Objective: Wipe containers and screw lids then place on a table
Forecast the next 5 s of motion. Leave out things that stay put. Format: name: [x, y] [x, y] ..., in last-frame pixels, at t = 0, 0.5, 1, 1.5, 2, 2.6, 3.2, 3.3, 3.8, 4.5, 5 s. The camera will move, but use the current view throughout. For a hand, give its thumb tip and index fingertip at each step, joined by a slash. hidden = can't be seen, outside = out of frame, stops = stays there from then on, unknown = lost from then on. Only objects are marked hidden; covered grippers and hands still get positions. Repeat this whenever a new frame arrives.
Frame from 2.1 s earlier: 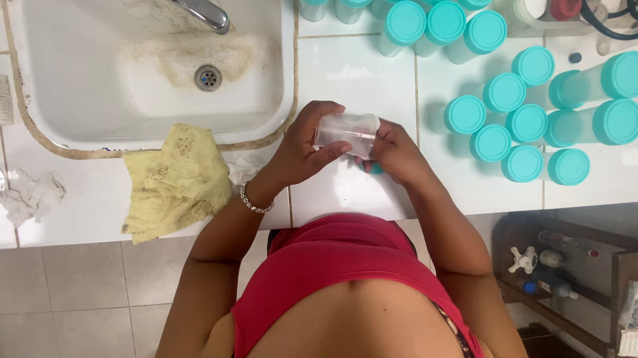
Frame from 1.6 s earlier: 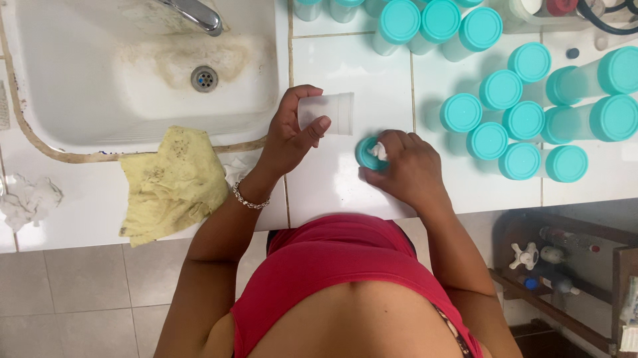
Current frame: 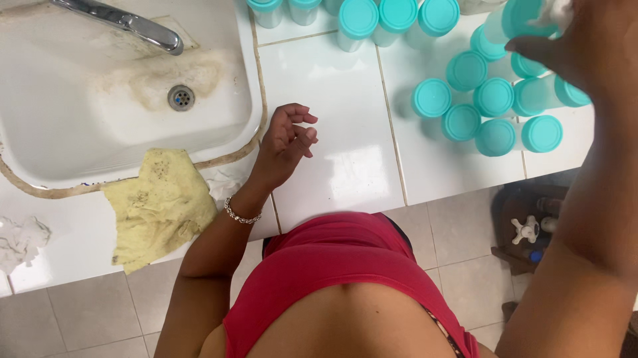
crumpled white tissue: hidden hidden outside [355, 5] [343, 28] [304, 63] [264, 126] [267, 122] [267, 162] [345, 160] [337, 163]
clear plastic container: [351, 39] [351, 39] [351, 39] [344, 34] [330, 53] [279, 101] [222, 138] [225, 141] [237, 137] [175, 96] [170, 99]
turquoise screw lid: [358, 17] [358, 17] [358, 17] [351, 15] [338, 38] [287, 83] [226, 133] [229, 134] [227, 153] [333, 168] [326, 159]
left hand: [312, 132]/[308, 113] [311, 130]/[306, 113] [309, 128]/[303, 111] [302, 123]/[294, 106] [305, 121]/[280, 95] [292, 149]/[253, 118] [229, 152]/[207, 124] [235, 159]/[213, 130] [198, 127]/[236, 129] [202, 108]/[152, 81] [193, 114]/[145, 83]

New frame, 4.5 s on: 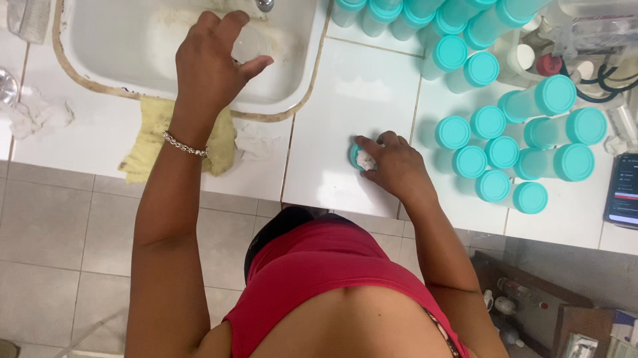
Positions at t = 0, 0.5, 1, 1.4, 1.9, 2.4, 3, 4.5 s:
crumpled white tissue: [365, 159] [360, 157] [374, 103] [338, 111] [332, 112] [344, 108] [331, 122] [333, 139]
clear plastic container: [251, 45] [248, 44] [328, 74] [322, 93] [326, 103] [331, 98] [329, 110] [340, 134]
turquoise screw lid: [359, 156] [361, 142] [361, 142] [361, 142] [361, 142] [361, 142] [361, 142] hidden
left hand: [268, 65]/[242, 23] [262, 64]/[239, 22] [307, 53]/[324, 69] [314, 84]/[317, 77] [315, 90]/[325, 92] [316, 76]/[331, 85] [318, 98]/[326, 89] [339, 151]/[339, 119]
right hand: [369, 175]/[358, 139] [366, 169]/[363, 140] [373, 115]/[385, 116] [354, 127]/[343, 99] [328, 130]/[329, 119] [348, 121]/[349, 107] [322, 145]/[333, 150] [333, 163]/[327, 148]

